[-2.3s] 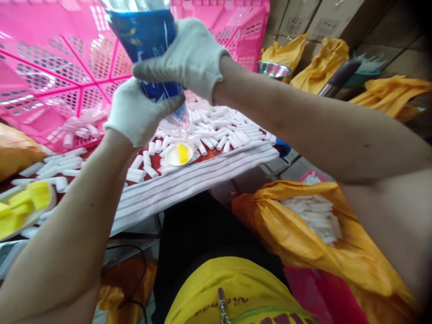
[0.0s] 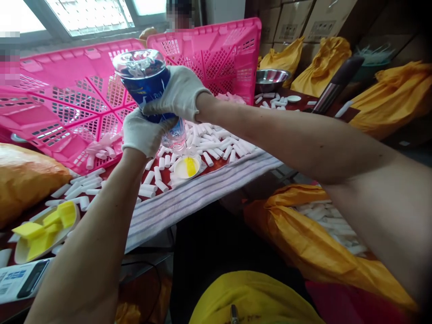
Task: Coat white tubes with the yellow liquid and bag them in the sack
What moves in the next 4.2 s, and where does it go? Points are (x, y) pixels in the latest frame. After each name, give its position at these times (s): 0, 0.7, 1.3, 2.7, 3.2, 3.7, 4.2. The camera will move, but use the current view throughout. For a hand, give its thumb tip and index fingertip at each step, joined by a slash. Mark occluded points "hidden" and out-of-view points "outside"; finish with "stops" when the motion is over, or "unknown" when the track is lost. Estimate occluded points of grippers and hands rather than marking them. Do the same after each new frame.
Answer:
right hand: (142, 107)/(149, 95) (140, 95)/(148, 88) (142, 109)/(154, 91) (144, 115)/(155, 97) unknown

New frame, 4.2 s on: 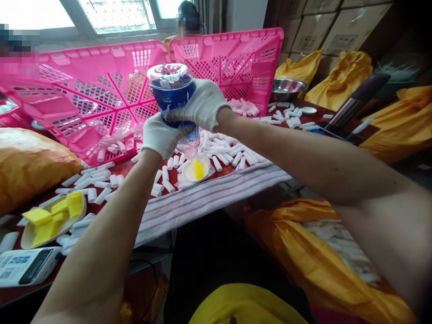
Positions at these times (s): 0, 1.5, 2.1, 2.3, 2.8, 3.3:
clear plastic bottle with blue label: (176, 102) (195, 113) (193, 114) (191, 114) (189, 116) (186, 116)
left hand: (198, 125)/(186, 114) (209, 129)/(200, 121) (205, 131)/(196, 123) (204, 131)/(195, 123) (203, 134)/(193, 125) (202, 135)/(194, 125)
right hand: (163, 114)/(173, 97) (183, 120)/(191, 101) (179, 122)/(188, 105) (176, 123)/(186, 104) (179, 124)/(186, 107) (180, 125)/(184, 110)

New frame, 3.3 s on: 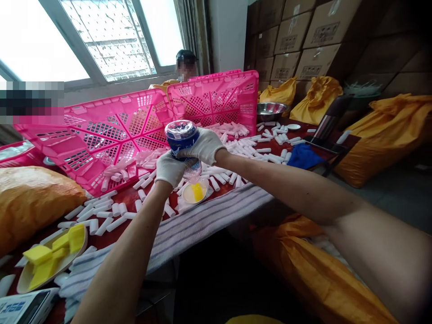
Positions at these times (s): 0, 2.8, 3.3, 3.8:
clear plastic bottle with blue label: (184, 144) (297, 116) stops
right hand: (178, 155)/(181, 141) (282, 155)/(287, 156) unknown

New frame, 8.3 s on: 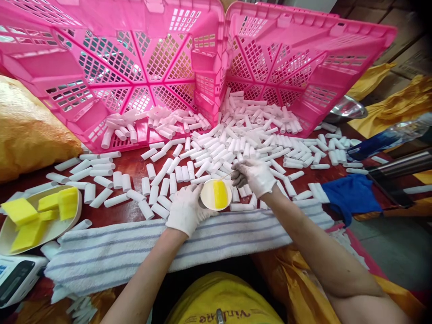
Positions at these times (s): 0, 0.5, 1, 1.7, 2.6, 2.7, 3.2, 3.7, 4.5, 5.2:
white tube: hidden hidden hidden (227, 197) (228, 201) (229, 202) (237, 200) (241, 204) hidden hidden
white tube: hidden hidden hidden (161, 209) (182, 208) (185, 208) (196, 209) (198, 207) hidden hidden
left hand: (218, 212)/(205, 184) (194, 200)/(190, 182) (157, 214)/(164, 202) (169, 212)/(168, 205) unknown
right hand: (234, 165)/(233, 169) (241, 194)/(241, 194) (254, 197)/(256, 191) (231, 201)/(229, 192) (234, 204)/(232, 199) (238, 205)/(232, 202) (248, 199)/(246, 197) (252, 199)/(248, 201) unknown

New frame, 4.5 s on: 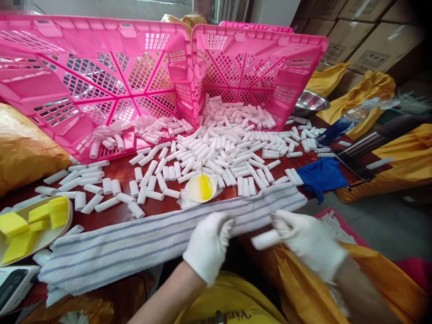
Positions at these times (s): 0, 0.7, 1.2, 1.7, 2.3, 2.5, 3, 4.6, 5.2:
white tube: hidden hidden hidden (212, 184) (211, 191) (211, 193) (215, 197) hidden hidden
white tube: hidden (171, 192) (173, 200) (171, 198) (171, 203) (173, 202) (182, 203) hidden hidden
white tube: hidden hidden hidden hidden hidden hidden hidden (226, 183) (211, 191)
left hand: (227, 221)/(231, 222) (174, 193)/(174, 190) (179, 200)/(174, 194) (175, 198)/(174, 192) (179, 199)/(173, 197) (182, 200)/(175, 197) (190, 204)/(185, 199) unknown

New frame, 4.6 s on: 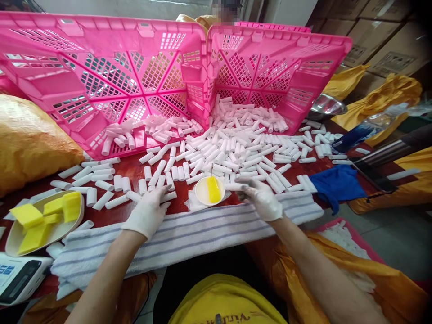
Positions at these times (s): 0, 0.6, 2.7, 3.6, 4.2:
white tube: (236, 187) (219, 194) hidden hidden hidden
white tube: hidden hidden (146, 209) (173, 201) (187, 201)
right hand: (243, 185)/(238, 179) (225, 196)/(222, 191) unknown

